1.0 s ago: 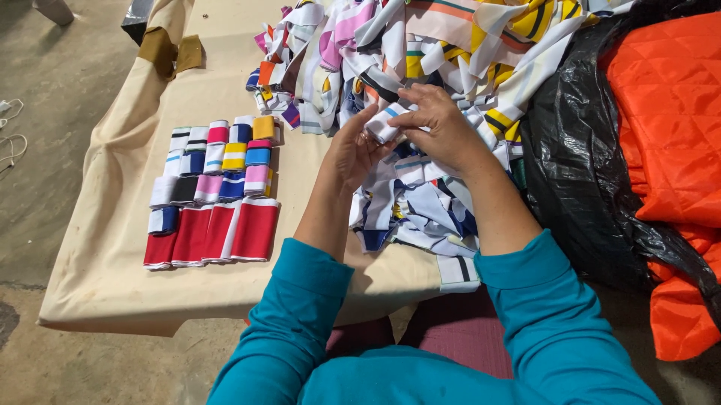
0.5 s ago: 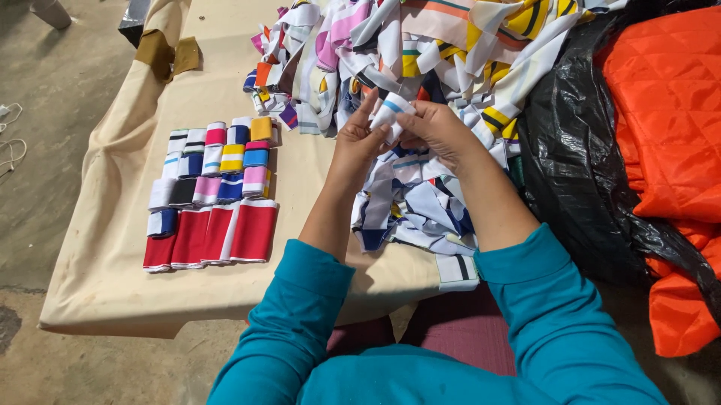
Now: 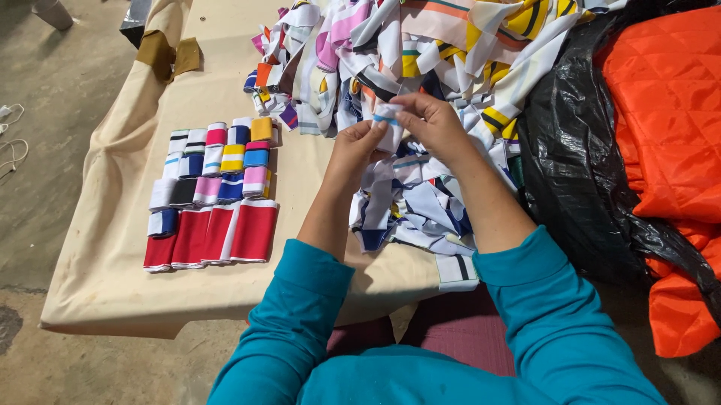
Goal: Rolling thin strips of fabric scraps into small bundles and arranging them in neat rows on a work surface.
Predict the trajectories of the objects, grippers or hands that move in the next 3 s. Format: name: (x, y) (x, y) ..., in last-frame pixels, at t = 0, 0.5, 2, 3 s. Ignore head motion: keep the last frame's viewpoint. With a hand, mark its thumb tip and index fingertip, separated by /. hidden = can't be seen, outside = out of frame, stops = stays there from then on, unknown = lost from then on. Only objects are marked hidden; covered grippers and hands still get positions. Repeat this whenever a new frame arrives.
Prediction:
white fabric roll with blue stripe: (388, 125) (382, 118) (365, 147) (149, 244)
left hand: (385, 122)/(391, 124) (380, 117)/(385, 118) (361, 151)/(354, 125) (141, 245)/(122, 224)
right hand: (392, 116)/(388, 105) (388, 126)/(394, 117) (381, 132)/(382, 126) (379, 121)/(376, 115)

